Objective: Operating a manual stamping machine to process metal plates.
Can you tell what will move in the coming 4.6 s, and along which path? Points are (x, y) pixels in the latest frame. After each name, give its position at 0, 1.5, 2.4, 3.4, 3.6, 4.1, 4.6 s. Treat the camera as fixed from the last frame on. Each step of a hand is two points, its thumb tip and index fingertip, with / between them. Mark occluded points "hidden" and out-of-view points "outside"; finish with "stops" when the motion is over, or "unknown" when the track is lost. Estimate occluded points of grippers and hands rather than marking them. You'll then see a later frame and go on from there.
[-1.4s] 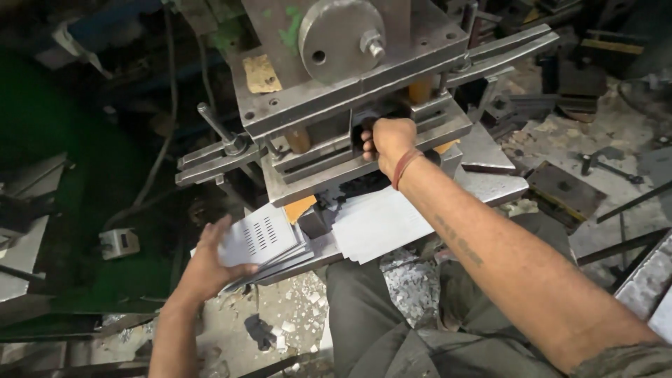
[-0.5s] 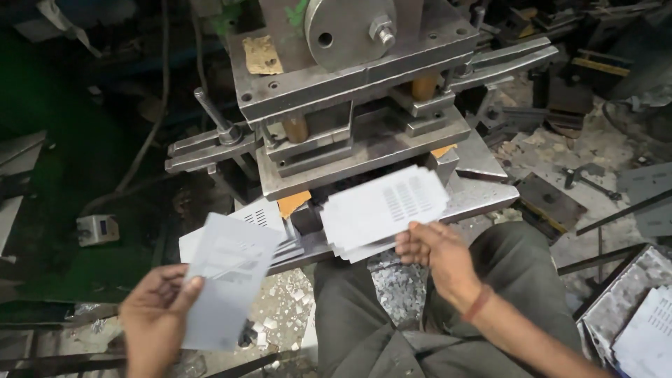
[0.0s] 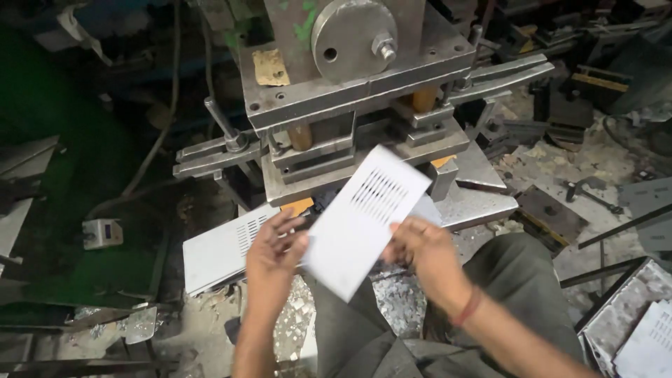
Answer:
slotted metal plate: (364, 222) (381, 124) (383, 225) (376, 227) stops
slotted metal plate: (231, 249) (242, 242) (271, 278) (379, 116) (373, 117) stops
left hand: (305, 243)/(290, 211) (247, 269)/(234, 220) (245, 273)/(241, 263) (281, 273)/(279, 248) (280, 280)/(279, 258) (282, 278)/(281, 256) (252, 266)/(228, 216)
right hand: (395, 228)/(385, 231) (383, 137)/(369, 136) (410, 239)/(404, 254) (384, 132)/(370, 130) (382, 131)/(374, 126) (380, 133)/(368, 131) (380, 134)/(366, 134)

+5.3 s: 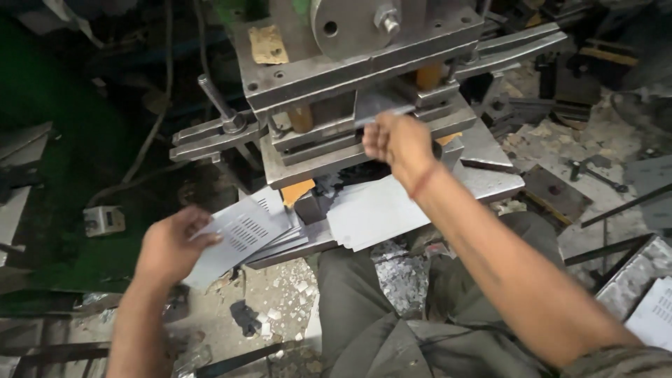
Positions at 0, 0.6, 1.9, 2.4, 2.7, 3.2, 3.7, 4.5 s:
slotted metal plate: (380, 106) (388, 215) (388, 215) (388, 215) (388, 215) (388, 215) hidden hidden
slotted metal plate: (231, 239) (333, 247) (385, 97) (380, 99) (381, 100) (381, 105) (391, 207) (382, 211)
slotted metal plate: (267, 208) (267, 208) (267, 208) (267, 208) (267, 208) (242, 226) (251, 245) (378, 126)
left hand: (220, 244)/(208, 225) (316, 235)/(314, 227) (294, 272)/(288, 247) (303, 270)/(298, 244) (263, 238)/(256, 215) (260, 254)/(242, 201) (236, 235)/(221, 216) (299, 243)/(289, 212)
right hand: (382, 113)/(375, 123) (388, 251)/(381, 250) (389, 110)/(378, 108) (389, 116)/(376, 112) (386, 115)/(373, 112) (390, 110)/(377, 116) (417, 224)/(414, 238) (408, 132)/(401, 128)

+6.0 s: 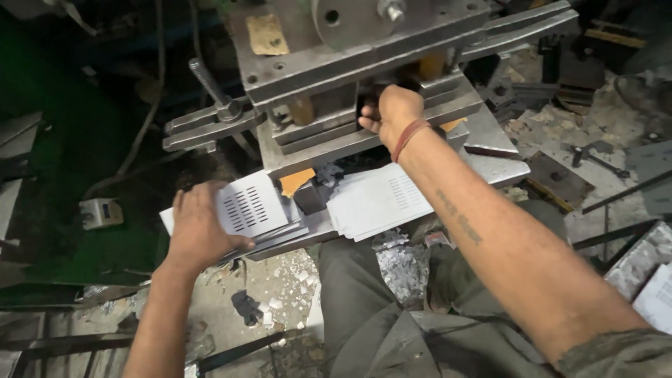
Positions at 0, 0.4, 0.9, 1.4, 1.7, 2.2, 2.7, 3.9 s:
slotted metal plate: (380, 90) (398, 174) (385, 202) (385, 202) (385, 202) (385, 202) (385, 202) hidden
slotted metal plate: (229, 212) (230, 232) (370, 211) (385, 95) (392, 83) (385, 84) (385, 87) (394, 206)
slotted metal plate: hidden (233, 223) (233, 223) (233, 223) (233, 223) (233, 223) (247, 215) (387, 168)
left hand: (254, 250)/(222, 186) (220, 232)/(207, 218) (316, 206)/(301, 177) (296, 246)/(289, 220) (294, 258)/(288, 230) (273, 238)/(270, 217) (254, 241)/(238, 193) (299, 206)/(287, 177)
right hand: (393, 93)/(376, 98) (425, 186)/(425, 199) (401, 206)/(398, 216) (400, 106)/(391, 104) (398, 99)/(385, 94) (387, 101)/(373, 99) (393, 97)/(378, 101) (427, 176)/(418, 178)

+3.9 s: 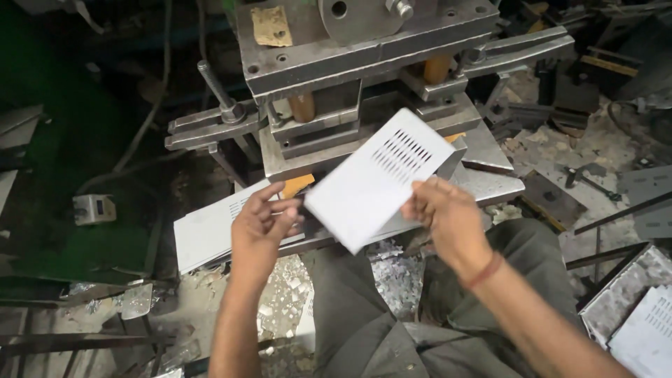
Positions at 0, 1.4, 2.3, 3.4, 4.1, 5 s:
slotted metal plate: (379, 180) (380, 100) (380, 101) (379, 209) stops
slotted metal plate: (217, 230) (217, 230) (235, 220) (256, 251) (369, 107) (376, 98)
slotted metal plate: hidden hidden hidden hidden (224, 219) (237, 221)
left hand: (292, 214)/(281, 186) (292, 255)/(290, 227) (248, 247)/(228, 196) (235, 238)/(235, 221) (274, 241)/(271, 216) (242, 250)/(232, 196)
right hand: (417, 188)/(408, 190) (388, 112)/(374, 109) (389, 106)/(377, 109) (315, 307)/(305, 273) (384, 121)/(375, 119) (380, 112)/(364, 114)

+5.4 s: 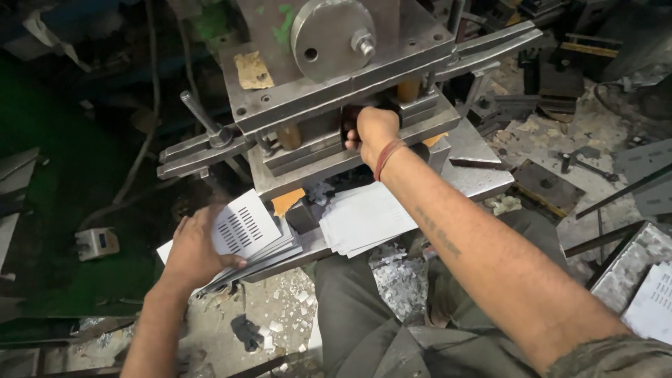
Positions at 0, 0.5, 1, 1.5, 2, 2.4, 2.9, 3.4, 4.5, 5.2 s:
slotted metal plate: (363, 105) (375, 191) (371, 215) (371, 215) (371, 215) (371, 215) (371, 215) hidden hidden hidden
slotted metal plate: (226, 234) (212, 293) (337, 251) (365, 110) (363, 101) (365, 103) (363, 108) (381, 193) (372, 214) (372, 214)
slotted metal plate: hidden (226, 248) (226, 248) (226, 248) (226, 248) (226, 248) (226, 248) (222, 238) (360, 115) (364, 105)
left hand: (246, 269)/(222, 210) (192, 281)/(184, 270) (315, 232)/(313, 210) (293, 250)/(283, 220) (300, 262)/(294, 233) (286, 268)/(283, 242) (246, 271)/(223, 210) (241, 278)/(216, 218) (279, 259)/(273, 231) (263, 263)/(261, 240)
right hand: (369, 114)/(356, 121) (405, 211)/(396, 213) (366, 258)/(358, 255) (370, 127)/(361, 123) (367, 121)/(354, 119) (371, 121)/(358, 120) (374, 113)/(359, 117) (410, 205)/(412, 219) (385, 125)/(372, 125) (366, 118)/(353, 119)

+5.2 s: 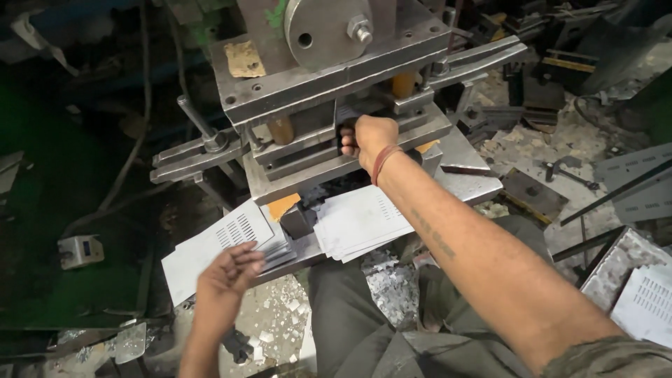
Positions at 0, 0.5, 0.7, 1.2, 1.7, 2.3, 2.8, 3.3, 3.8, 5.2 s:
slotted metal plate: (358, 112) (358, 112) (356, 113) (368, 219) (368, 219) (368, 219) (368, 219) (368, 219) (368, 219) hidden
slotted metal plate: (218, 245) (231, 243) (226, 249) (221, 246) (211, 271) (347, 230) (360, 110) (363, 104) (362, 111) (402, 208)
slotted metal plate: hidden hidden hidden hidden (229, 248) (229, 248) (229, 248) (229, 248) (229, 248) (347, 257)
left hand: (258, 268)/(255, 246) (236, 263)/(217, 225) (235, 259)/(220, 222) (250, 277)/(219, 223) (216, 266)/(179, 229) (274, 257)/(265, 226) (295, 283)/(290, 254) (306, 290)/(300, 266) (229, 239)/(215, 218) (305, 239)/(299, 210)
right hand: (360, 125)/(347, 126) (366, 119)/(351, 125) (360, 121)/(350, 128) (403, 236)/(407, 255) (360, 290)/(359, 299) (375, 231)/(364, 230) (367, 129)/(361, 124) (365, 121)/(354, 120) (368, 124)/(356, 124) (373, 256)/(362, 258)

